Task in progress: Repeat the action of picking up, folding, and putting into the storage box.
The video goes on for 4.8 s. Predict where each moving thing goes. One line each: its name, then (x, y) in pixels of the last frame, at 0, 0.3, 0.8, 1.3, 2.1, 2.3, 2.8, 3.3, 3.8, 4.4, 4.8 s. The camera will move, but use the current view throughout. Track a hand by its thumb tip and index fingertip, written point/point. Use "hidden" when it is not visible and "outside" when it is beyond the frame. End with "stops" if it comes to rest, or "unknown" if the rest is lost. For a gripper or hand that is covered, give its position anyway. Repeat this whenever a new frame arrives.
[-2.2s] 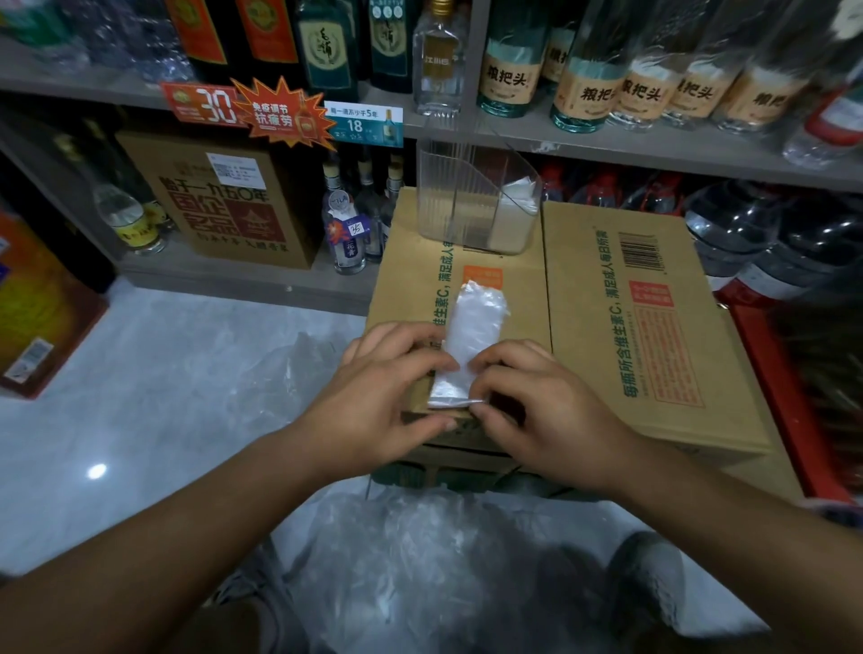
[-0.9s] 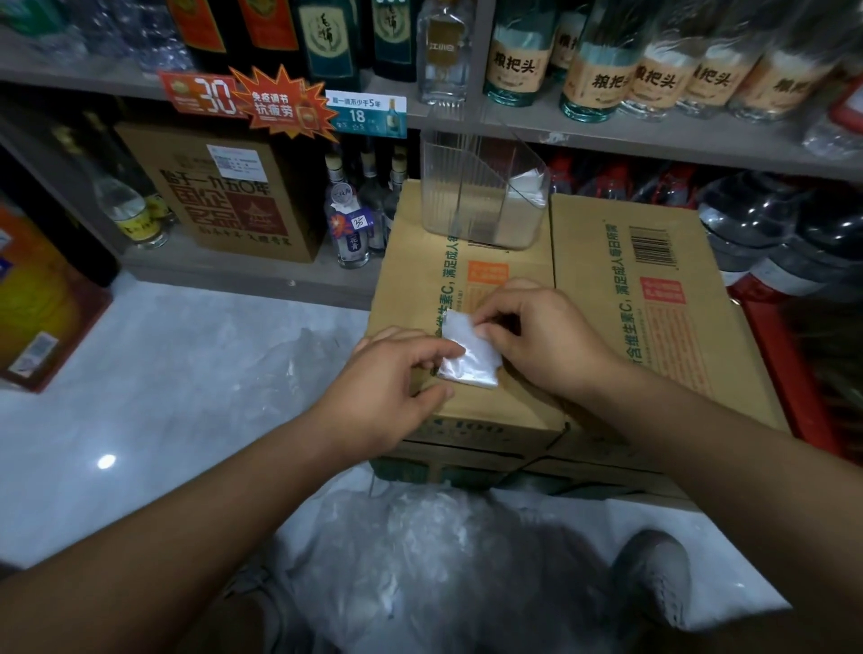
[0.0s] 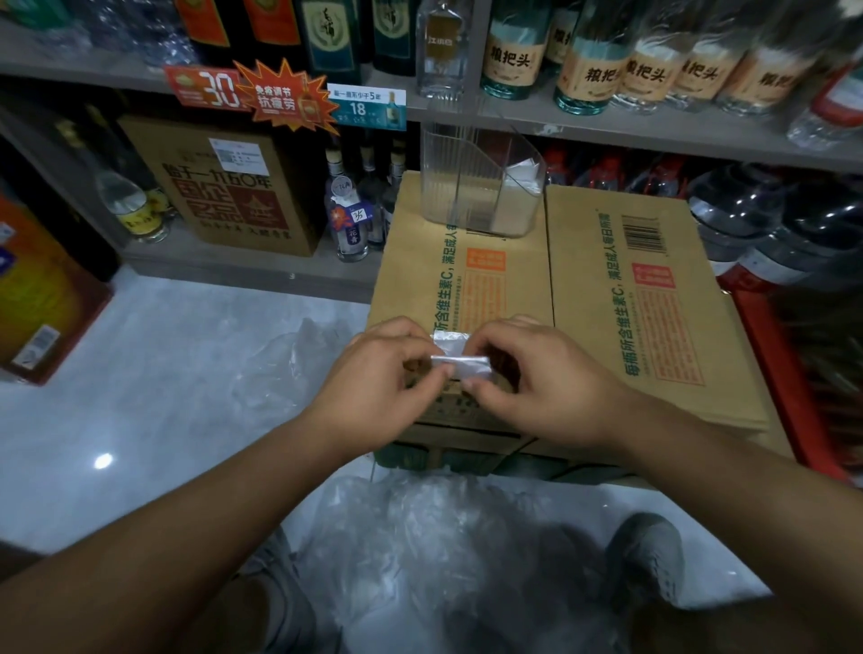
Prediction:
folded translucent plastic bag: (460, 359) (462, 348) (463, 356) (461, 383) (509, 308) (513, 249) (550, 144) (524, 151) (521, 184) hidden hidden
left hand: (451, 363)/(447, 367) (451, 339)/(439, 339) (458, 370)/(462, 338) (442, 398)/(448, 376) (501, 324)/(507, 310) (497, 271)/(514, 266) (498, 217)/(466, 197) (493, 152)/(443, 118) (485, 150)/(446, 124) stops
right hand: (464, 376)/(468, 366) (476, 333)/(475, 338) (483, 342)/(471, 338) (480, 406)/(467, 386) (524, 312)/(524, 300) (508, 281)/(521, 231) (563, 134)/(569, 100) (534, 140)/(532, 128) (537, 187)/(518, 169) (506, 208)/(512, 194) (514, 214)/(502, 203)

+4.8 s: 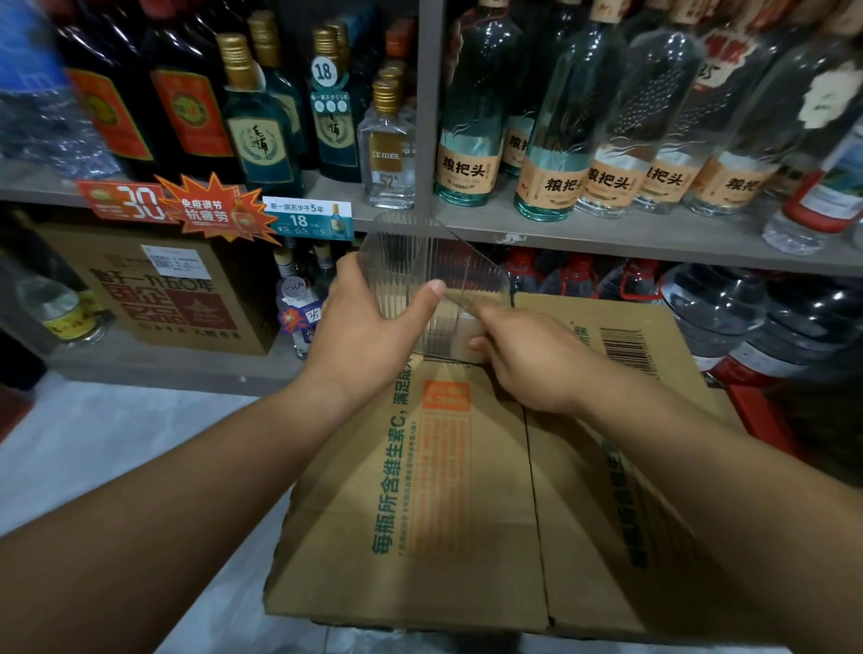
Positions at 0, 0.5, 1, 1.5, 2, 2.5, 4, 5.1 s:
translucent plastic bag with handles: hidden hidden hidden outside outside outside (514, 511) (511, 541)
left hand: (437, 284)/(390, 253) (437, 290)/(383, 256) (385, 439)/(369, 438) outside outside outside (443, 476)/(429, 416) (483, 516)/(476, 428)
right hand: (477, 341)/(463, 328) (468, 346)/(471, 290) (541, 435)/(538, 413) outside outside outside (587, 387)/(612, 412) (542, 459)/(551, 461)

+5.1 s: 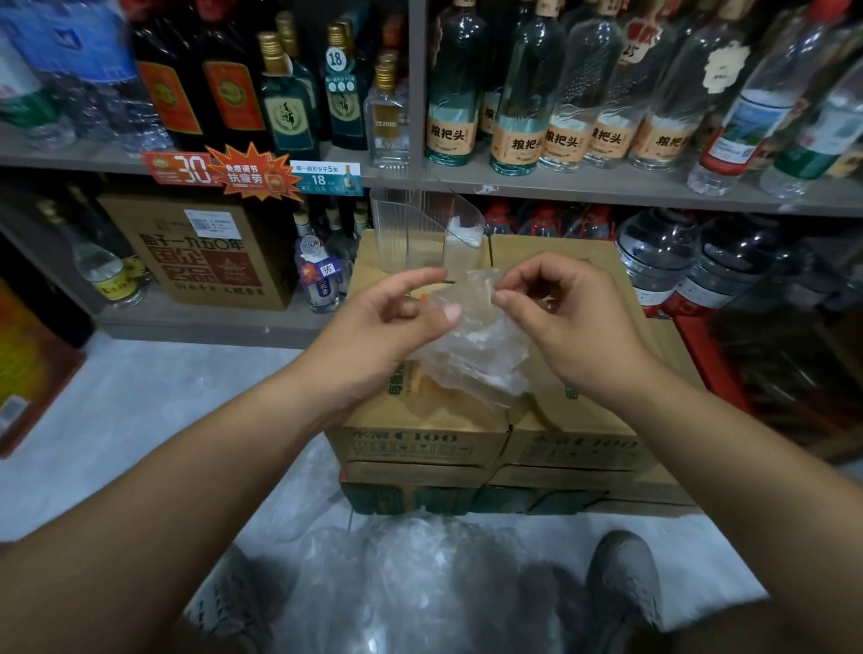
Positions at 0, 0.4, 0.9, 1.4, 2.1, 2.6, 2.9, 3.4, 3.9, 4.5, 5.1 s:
translucent plastic bag with handles: (475, 340) (460, 320) (463, 314) (472, 343) (439, 317) (427, 320) (428, 331) (436, 335) (439, 323) (459, 350) (449, 355)
left hand: (455, 312)/(453, 278) (386, 270)/(393, 288) (387, 289)/(390, 297) (407, 296)/(408, 309) (377, 330)/(381, 330) (360, 330)/(358, 333) (340, 343)/(340, 358) (408, 289)/(388, 259) (385, 256)/(395, 274) (354, 287)/(360, 288) (407, 342)/(385, 295)
right hand: (493, 295)/(497, 293) (495, 298)/(507, 276) (532, 276)/(527, 280) (526, 266)/(520, 288) (521, 301)/(521, 305) (509, 381)/(515, 380) (546, 395)/(558, 390) (494, 262)/(495, 275) (510, 257)/(504, 261) (564, 286)/(563, 288) (487, 323)/(505, 292)

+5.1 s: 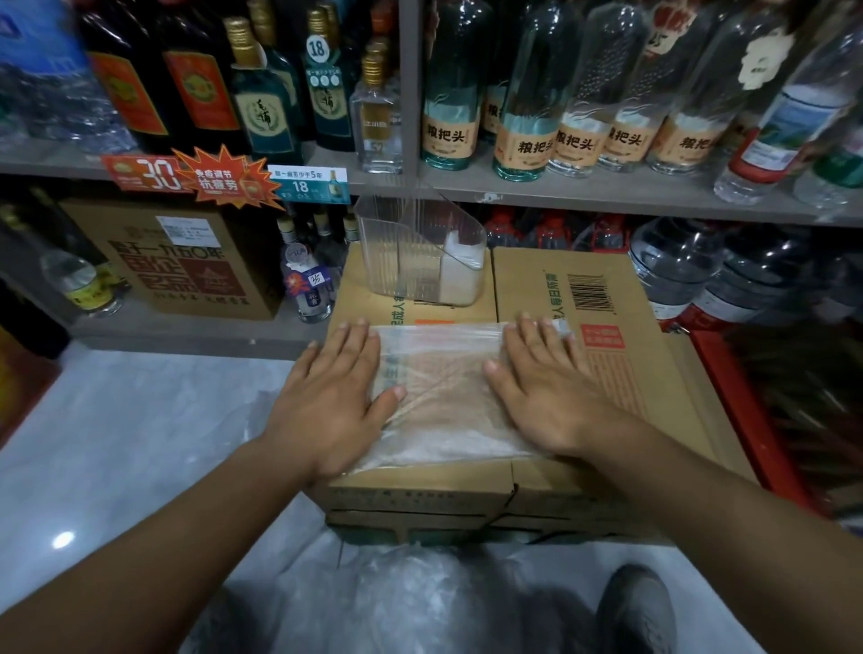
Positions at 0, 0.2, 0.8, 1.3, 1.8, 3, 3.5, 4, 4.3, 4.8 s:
translucent plastic bag with handles: (445, 394) (451, 390) (441, 393) (430, 396) (428, 386) (415, 375) (413, 379) (434, 378) (432, 378) (421, 367)
left hand: (397, 383)/(372, 322) (391, 365)/(367, 302) (372, 430)/(362, 361) (390, 450)/(388, 434) (385, 437)/(392, 412) (353, 368)/(321, 312) (395, 392)/(392, 340) (399, 394)/(386, 332) (400, 394)/(389, 326) (388, 399)/(385, 393)
right hand: (489, 360)/(509, 318) (517, 344)/(539, 305) (515, 411)/(530, 351) (462, 470)/(458, 456) (453, 454)/(457, 434) (439, 347)/(434, 338) (418, 388)/(419, 357) (466, 406)/(473, 345) (459, 422)/(459, 396) (458, 385)/(461, 385)

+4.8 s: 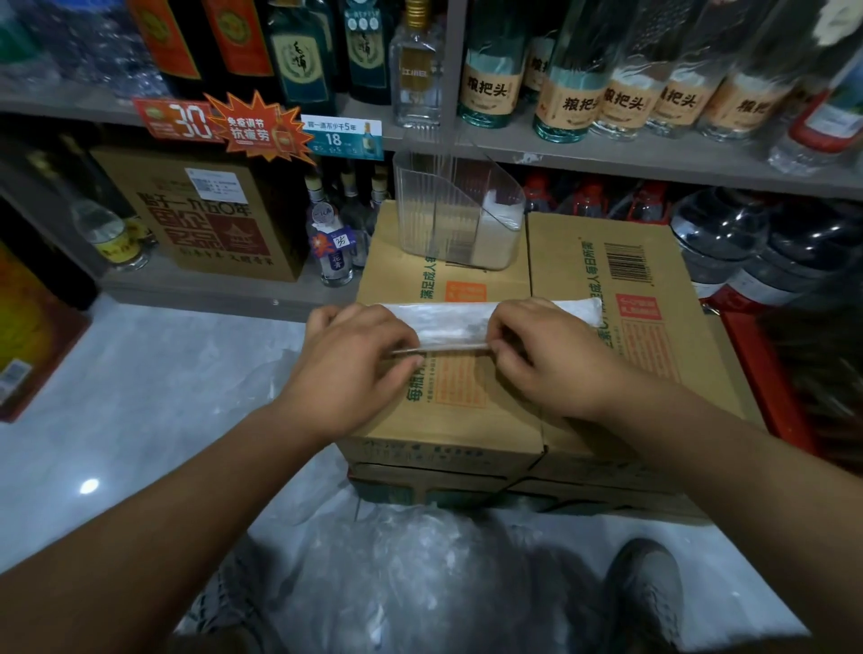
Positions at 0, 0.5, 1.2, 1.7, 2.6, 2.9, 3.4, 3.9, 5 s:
translucent plastic bag with handles: (456, 326) (451, 315) (464, 319) (450, 319) (421, 382) (419, 380) (483, 360) (474, 366) (418, 358)
left hand: (422, 356)/(417, 351) (398, 305)/(384, 302) (435, 338)/(424, 283) (436, 339)/(419, 284) (350, 358)/(349, 358) (385, 353)/(387, 337) (452, 422)/(450, 382) (458, 396)/(454, 375) (424, 413)/(388, 345)
right hand: (492, 347)/(495, 347) (510, 298)/(509, 310) (511, 303)/(513, 305) (459, 353)/(461, 297) (419, 430)/(429, 390) (433, 399)/(432, 390) (479, 379)/(472, 367) (489, 302)/(490, 309) (441, 360)/(442, 319)

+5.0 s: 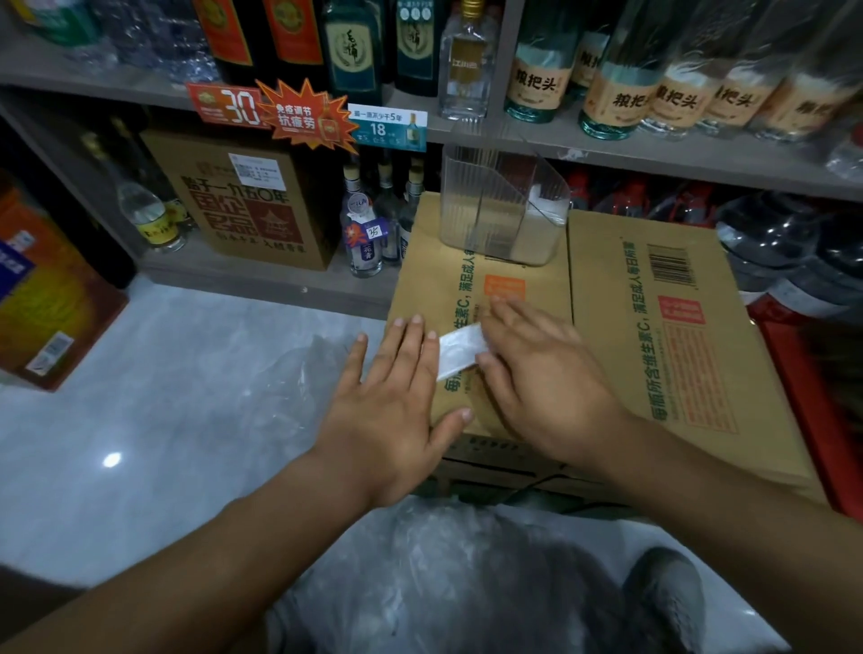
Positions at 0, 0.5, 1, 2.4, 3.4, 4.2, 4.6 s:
translucent plastic bag with handles: (458, 349) (465, 361) (464, 374) (459, 362) (487, 391) (587, 153) (549, 203)
left hand: (464, 403)/(427, 335) (442, 432)/(436, 389) (435, 431)/(437, 416) (463, 381)/(446, 364) (471, 403)/(474, 406) (492, 240)/(436, 189) (513, 171)/(465, 144)
right hand: (483, 352)/(482, 312) (501, 363)/(502, 322) (473, 469)/(473, 428) (484, 362)/(466, 355) (502, 399)/(498, 396) (605, 142)/(603, 146) (557, 189)/(557, 183)

